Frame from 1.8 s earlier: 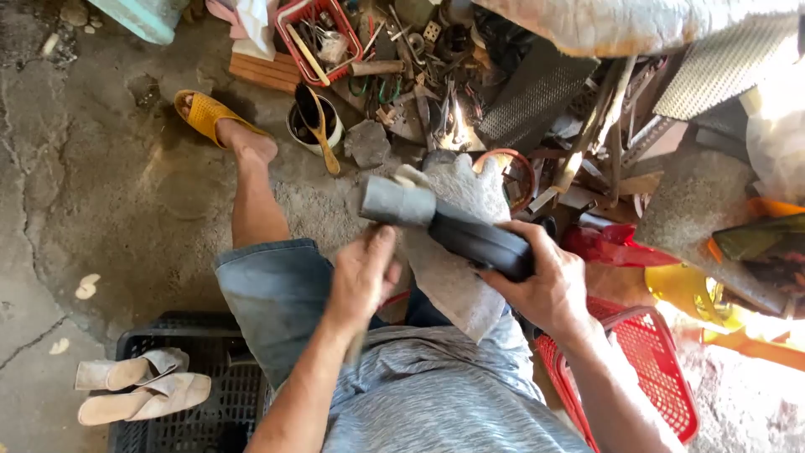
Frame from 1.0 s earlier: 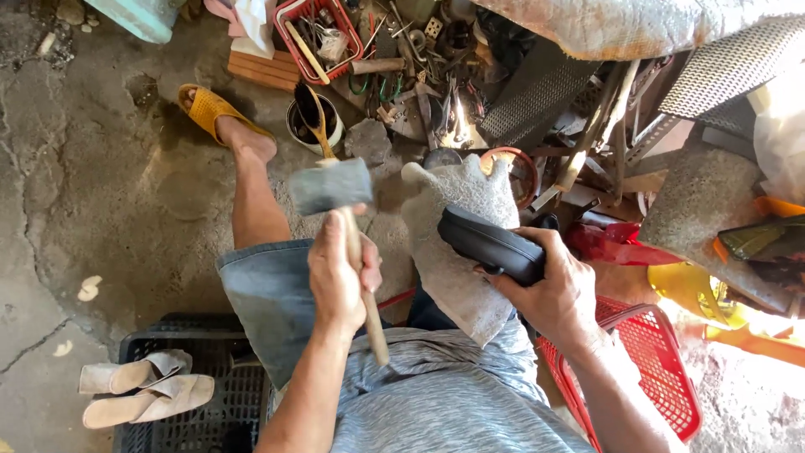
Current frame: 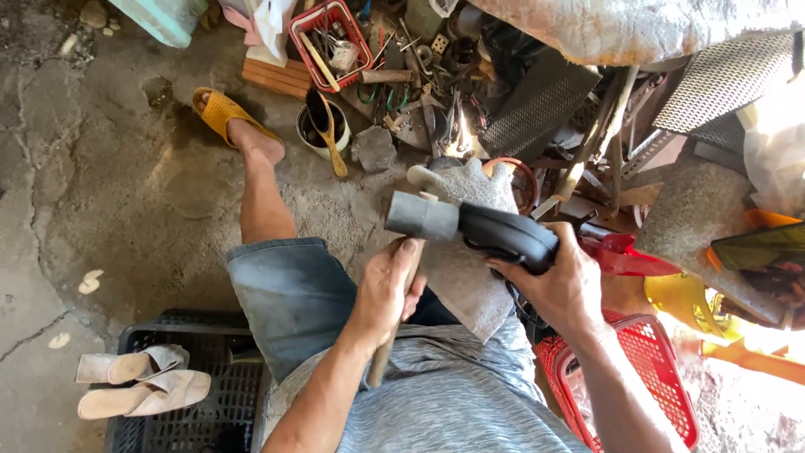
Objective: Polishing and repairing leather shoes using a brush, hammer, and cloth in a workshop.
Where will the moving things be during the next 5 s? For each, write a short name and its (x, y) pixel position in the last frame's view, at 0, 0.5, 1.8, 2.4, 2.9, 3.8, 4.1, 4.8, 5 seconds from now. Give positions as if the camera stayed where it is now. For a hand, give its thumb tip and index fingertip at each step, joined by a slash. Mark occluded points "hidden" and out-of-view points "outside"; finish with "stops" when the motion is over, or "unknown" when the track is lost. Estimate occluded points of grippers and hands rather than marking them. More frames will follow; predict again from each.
rubber mallet with wooden handle: (421, 218) (359, 202) (439, 215) (458, 243) (396, 187) (412, 243) (436, 247) (454, 242) (464, 244)
black strappy platform sandal: (507, 238) (531, 260) (503, 251) (514, 248) (502, 209) (510, 213) (525, 197) (550, 206) (541, 238)
left hand: (410, 242)/(431, 253) (355, 229)/(384, 226) (439, 241)/(436, 262) (454, 271)/(440, 282) (396, 212)/(411, 247) (407, 272)/(423, 304) (429, 288)/(429, 300) (443, 267)/(446, 263) (448, 272)/(450, 246)
right hand: (496, 265)/(537, 233) (514, 256)/(571, 195) (512, 208)/(523, 193) (520, 205)/(522, 203) (525, 170)/(530, 146) (545, 183)/(543, 178) (565, 173)/(542, 193) (558, 214)/(564, 189) (512, 274)/(536, 272)

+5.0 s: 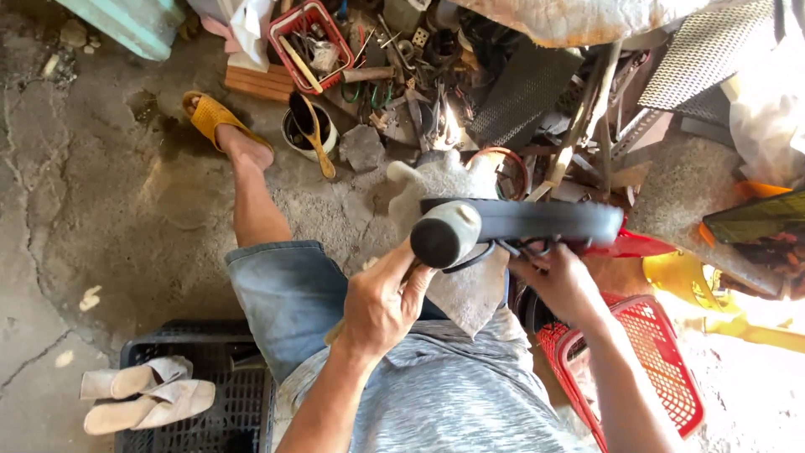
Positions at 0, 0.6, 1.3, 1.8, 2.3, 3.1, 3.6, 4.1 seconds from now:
rubber mallet with wooden handle: (445, 234) (382, 226) (328, 164) (196, 208) (251, 257) hidden hidden hidden
black strappy platform sandal: (528, 224) (474, 211) (483, 211) (494, 219) (493, 222) (484, 211) (453, 200) (445, 211)
wooden shoe brush: (309, 130) (309, 130) (309, 130) (309, 130) (309, 130) (299, 117) (189, 106) (430, 243)
left hand: (431, 263)/(431, 237) (385, 260)/(396, 280) (321, 193)/(377, 199) (217, 233)/(231, 233) (241, 259)/(250, 265) (311, 146)/(307, 151) (218, 148)/(157, 120) (441, 264)/(410, 221)
right hand: (501, 262)/(525, 258) (467, 242)/(485, 176) (476, 244)/(498, 175) (481, 248)/(514, 191) (472, 248)/(512, 193) (466, 241)/(502, 181) (438, 222)/(470, 173) (442, 253)/(455, 192)

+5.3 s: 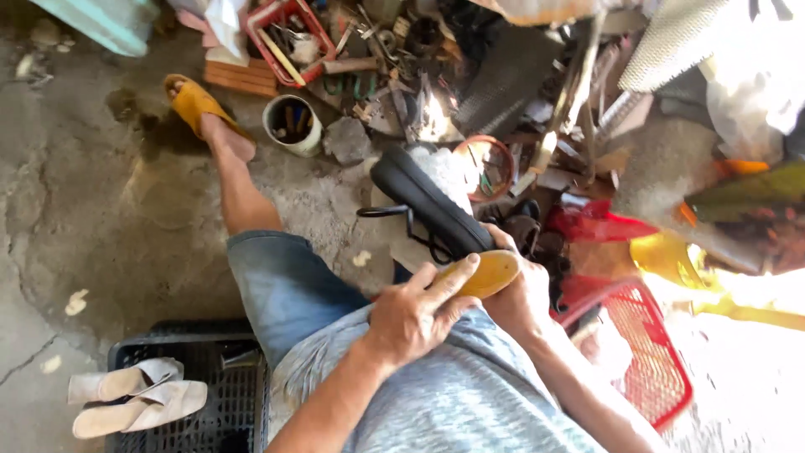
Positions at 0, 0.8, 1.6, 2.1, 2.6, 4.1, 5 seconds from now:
black strappy platform sandal: (431, 208) (437, 206) (435, 213) (438, 211) (447, 215) (453, 230) (421, 218)
wooden shoe brush: (478, 276) (445, 220) (464, 248) (468, 230) (369, 196) (405, 200) (385, 212)
left hand: (475, 305)/(478, 265) (440, 247)/(432, 222) (459, 276)/(460, 236) (458, 262)/(454, 221) (369, 222)/(353, 192) (411, 227)/(400, 189) (389, 232)/(379, 206)
right hand: (471, 271)/(487, 227) (458, 265)/(475, 228) (516, 239)/(489, 285) (514, 231)/(496, 280) (485, 234)/(488, 227) (477, 272)/(494, 220) (412, 247)/(427, 198)

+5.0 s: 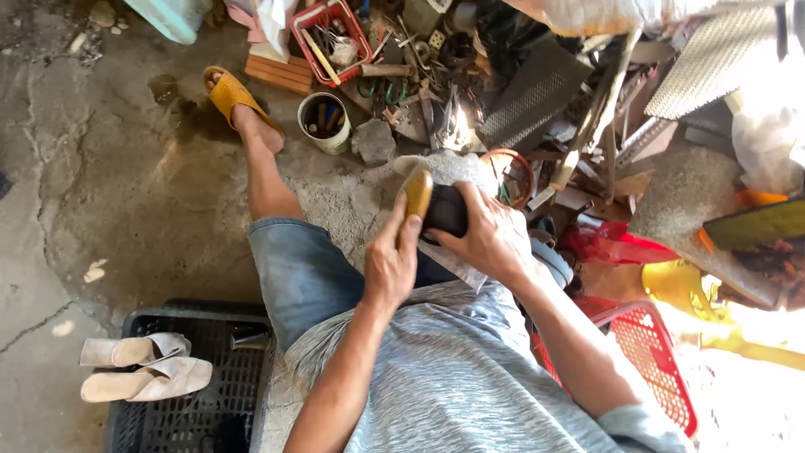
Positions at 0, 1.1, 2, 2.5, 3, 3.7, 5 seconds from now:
black strappy platform sandal: (445, 211) (468, 214) (486, 220) (480, 219) (470, 219) (469, 215) (440, 203)
wooden shoe brush: (415, 199) (479, 226) (428, 175) (456, 182) (397, 164) (438, 185) (356, 227)
left hand: (416, 220)/(407, 195) (468, 257)/(466, 222) (426, 204)/(414, 168) (460, 212)/(452, 178) (406, 182)/(388, 159) (438, 212)/(430, 179) (387, 253)/(354, 213)
right hand: (433, 239)/(453, 193) (490, 271)/(529, 221) (498, 274)/(532, 219) (518, 254)/(527, 216) (519, 256)/(525, 213) (537, 234)/(528, 205) (438, 280)/(458, 239)

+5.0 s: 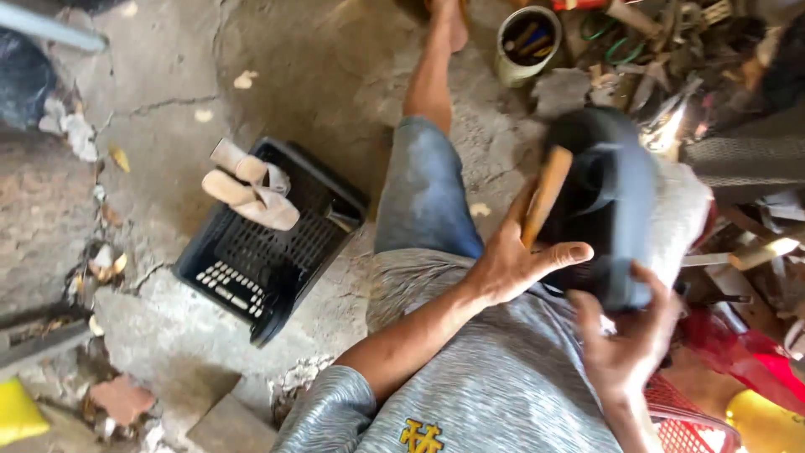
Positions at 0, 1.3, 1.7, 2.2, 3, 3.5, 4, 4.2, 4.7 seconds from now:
rubber mallet with wooden handle: hidden (395, 147) (395, 147) (395, 147) (395, 147) (395, 147) (390, 151) (390, 140) (390, 101)
black strappy platform sandal: (601, 208) hidden (280, 313) (280, 313) (280, 313) (280, 313) hidden hidden hidden
wooden shoe brush: (546, 195) (287, 239) (321, 202) (276, 222) (379, 65) hidden hidden hidden hidden
glossy black mule sandal: hidden hidden hidden (322, 198) (690, 208) (693, 215) (688, 224) (676, 210) (669, 222)
left hand: (582, 249)/(540, 175) (298, 253)/(261, 232) (341, 210)/(325, 217) (306, 218)/(311, 230) (396, 90)/(396, 117) (407, 175)/(391, 176) (395, 177)/(386, 183) (391, 163)/(382, 164) (410, 153)/(419, 142)
right hand: (578, 294)/(637, 271) (606, 232)/(607, 222) (603, 237)/(604, 226) (600, 229)/(603, 220) (631, 261)/(697, 238) (630, 265)/(694, 244) (621, 269)/(686, 255) (615, 256)/(680, 235) (632, 276)/(702, 256)

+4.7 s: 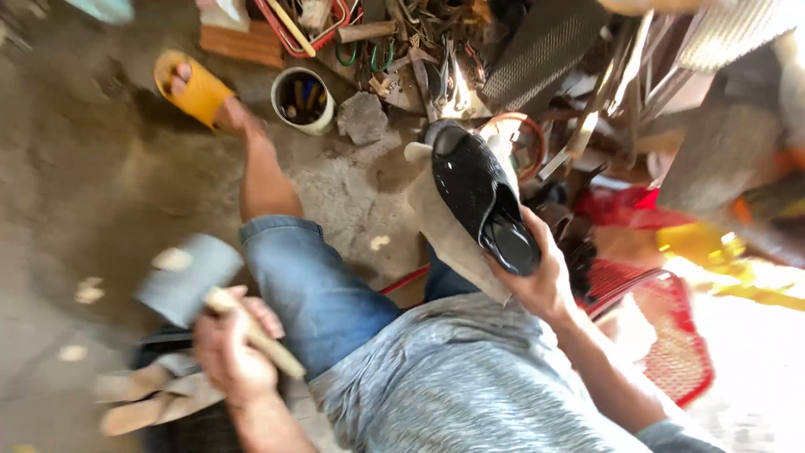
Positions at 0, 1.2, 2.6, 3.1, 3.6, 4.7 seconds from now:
rubber mallet with wooden handle: (191, 282) (437, 209) (370, 226) (436, 208) (456, 203) (439, 221)
glossy black mule sandal: (482, 199) (447, 193) (486, 194) (487, 200) (528, 233) (553, 223)
left hand: (236, 318)/(242, 295) (441, 252)/(441, 258) (399, 268)/(412, 307) (436, 244)/(435, 228) (459, 236)/(453, 211) (440, 264)/(434, 239)
right hand: (488, 258)/(520, 208) (468, 245)/(469, 203) (507, 247)/(525, 209) (520, 255)/(530, 208) (541, 321)/(599, 228) (580, 213)/(607, 188)

